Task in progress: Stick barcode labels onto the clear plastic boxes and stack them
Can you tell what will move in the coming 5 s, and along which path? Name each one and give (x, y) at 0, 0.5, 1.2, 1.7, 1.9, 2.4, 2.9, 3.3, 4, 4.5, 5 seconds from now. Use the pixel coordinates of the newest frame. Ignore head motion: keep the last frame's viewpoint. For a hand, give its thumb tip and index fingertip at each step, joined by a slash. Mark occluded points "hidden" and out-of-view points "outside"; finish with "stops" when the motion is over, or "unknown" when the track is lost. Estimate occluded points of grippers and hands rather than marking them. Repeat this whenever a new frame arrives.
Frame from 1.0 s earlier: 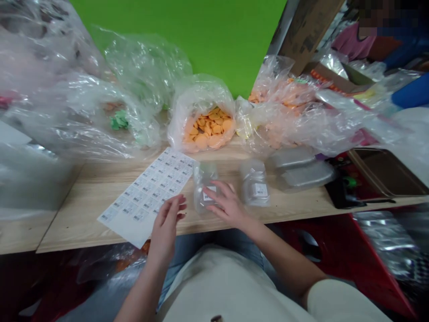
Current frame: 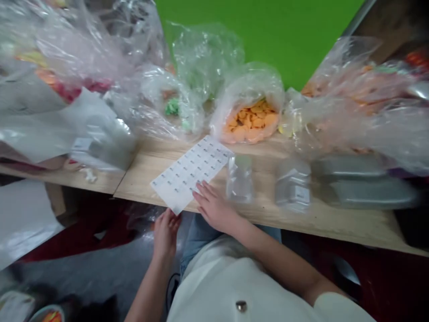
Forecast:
white barcode label sheet: (192, 173) (184, 179) (183, 179) (185, 180) (185, 180) (185, 180) (185, 180) (185, 180) (185, 180) (185, 181) (185, 185)
clear plastic box: (240, 178) (240, 178) (240, 178) (240, 178) (240, 178) (240, 178) (240, 178) (239, 176) (297, 184) stops
small barcode label: hidden hidden (183, 195) (192, 200) (228, 197) (241, 185) (241, 185) (240, 185) (303, 192) stops
right hand: (207, 210)/(200, 199) (178, 212)/(176, 210) (185, 195)/(183, 197) (199, 208)/(193, 195) (238, 190)/(236, 178) (247, 180)/(246, 167) (245, 181)/(244, 168) (241, 196)/(240, 179) (301, 203)/(305, 181) (182, 218)/(176, 205) (170, 208)/(167, 208)

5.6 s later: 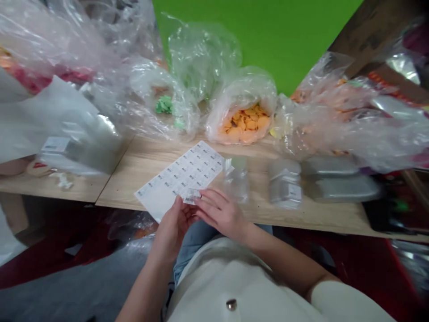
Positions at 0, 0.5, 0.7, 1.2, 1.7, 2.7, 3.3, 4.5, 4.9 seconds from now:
white barcode label sheet: (181, 180) (181, 180) (181, 180) (181, 180) (181, 180) (181, 180) (182, 186) (189, 170) (189, 170)
clear plastic box: (236, 179) (236, 178) (236, 179) (236, 178) (235, 179) (287, 183) stops
small barcode label: (191, 196) (239, 183) (237, 185) (237, 186) (238, 185) (295, 192) stops
small barcode label: hidden hidden hidden hidden hidden hidden hidden (249, 177) (238, 187)
left hand: (179, 197)/(194, 197) (235, 196)/(233, 180) (233, 192)/(234, 178) (238, 190)/(235, 179) (217, 184)/(216, 179) (146, 213)/(146, 213) (155, 224)/(158, 225) (242, 195)/(235, 178) (238, 197)/(234, 175)
right hand: (206, 210)/(199, 196) (249, 179)/(248, 166) (245, 180)/(243, 167) (244, 183)/(241, 170) (240, 197)/(240, 178) (216, 209)/(208, 195) (150, 224)/(145, 221) (254, 177)/(254, 168) (244, 182)/(241, 170)

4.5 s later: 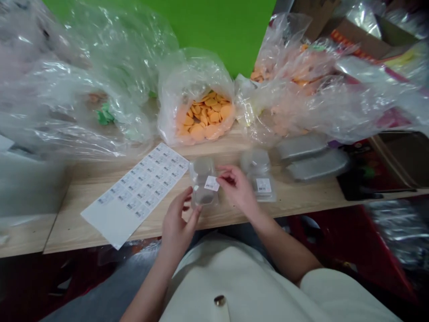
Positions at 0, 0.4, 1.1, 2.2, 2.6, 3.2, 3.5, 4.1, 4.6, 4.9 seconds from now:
white barcode label sheet: (137, 193) (137, 193) (137, 193) (137, 193) (139, 198) (141, 205) (153, 196) (146, 203) stops
clear plastic box: (204, 182) (204, 183) (204, 182) (257, 175) stops
small barcode label: (212, 183) (204, 194) (204, 194) (259, 186) (261, 186) (265, 186) stops
small barcode label: hidden hidden hidden hidden hidden hidden (131, 215) (173, 219) (203, 194) (204, 193)
left hand: (203, 207)/(195, 189) (202, 209)/(194, 185) (200, 199)/(196, 185) (185, 206)/(177, 190) unknown
right hand: (215, 183)/(214, 172) (207, 189)/(204, 176) (215, 191)/(213, 176) (256, 201)/(251, 177) (232, 201)/(225, 180) (123, 244)/(119, 240) (131, 211)/(130, 213) (177, 218)/(174, 196) (208, 186)/(205, 172) (207, 186)/(203, 172)

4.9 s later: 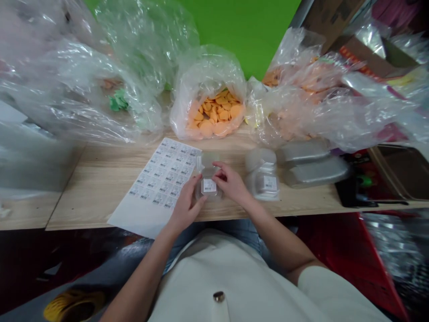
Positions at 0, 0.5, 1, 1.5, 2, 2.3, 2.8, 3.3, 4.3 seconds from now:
white barcode label sheet: (158, 188) (158, 188) (158, 188) (158, 188) (151, 192) (152, 196) (140, 204) (140, 200) (138, 183)
clear plastic box: (210, 176) (210, 175) (206, 174) (205, 185) (259, 174) (263, 175) stops
small barcode label: (210, 185) (209, 186) (208, 183) (206, 191) (266, 181) (271, 184) stops
left hand: (205, 198)/(202, 177) (206, 187)/(203, 175) (195, 192)/(192, 179) (188, 196)/(193, 186) (152, 216)/(114, 217) (144, 235)/(142, 230) (146, 248)/(146, 233) (145, 233)/(147, 226) (194, 191)/(195, 178)
right hand: (214, 178)/(211, 165) (212, 186)/(216, 166) (212, 191)/(217, 166) (203, 211)/(202, 179) (265, 195)/(263, 175) (165, 226)/(152, 217) (147, 235)/(142, 226) (149, 228)/(147, 228) (214, 176)/(216, 165)

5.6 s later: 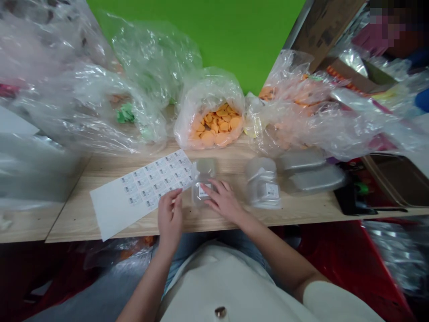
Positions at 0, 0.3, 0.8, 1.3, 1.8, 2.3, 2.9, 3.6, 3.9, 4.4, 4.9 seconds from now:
white barcode label sheet: (143, 192) (143, 192) (139, 197) (136, 200) (129, 215) (122, 215) (116, 203) stops
clear plastic box: (205, 182) (204, 190) (264, 182) stops
small barcode label: (204, 191) (204, 197) (270, 191) stops
small barcode label: hidden hidden hidden hidden hidden (138, 225) (186, 221) (210, 190) (203, 194) stops
left hand: (182, 197)/(183, 190) (195, 202)/(197, 195) unknown
right hand: (205, 203)/(200, 186) (200, 216)/(203, 184) (266, 200)/(265, 188) (277, 192)/(273, 184) (140, 236)/(134, 232) (147, 216)/(145, 220) (193, 211)/(188, 198) (214, 188)/(215, 175) (205, 191)/(206, 178) (207, 193)/(208, 178) (202, 206)/(197, 189)

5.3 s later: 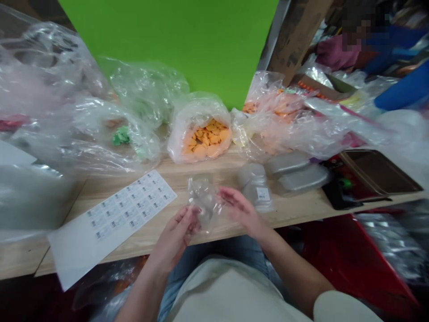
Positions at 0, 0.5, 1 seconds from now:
clear plastic box: (208, 202) (259, 186) (253, 191)
small barcode label: (227, 199) (266, 192) (263, 199)
left hand: (194, 210)/(200, 212) (189, 199)/(189, 201) (157, 228)/(156, 226)
right hand: (228, 210)/(220, 190) (275, 203)/(269, 185) (185, 219)/(184, 202)

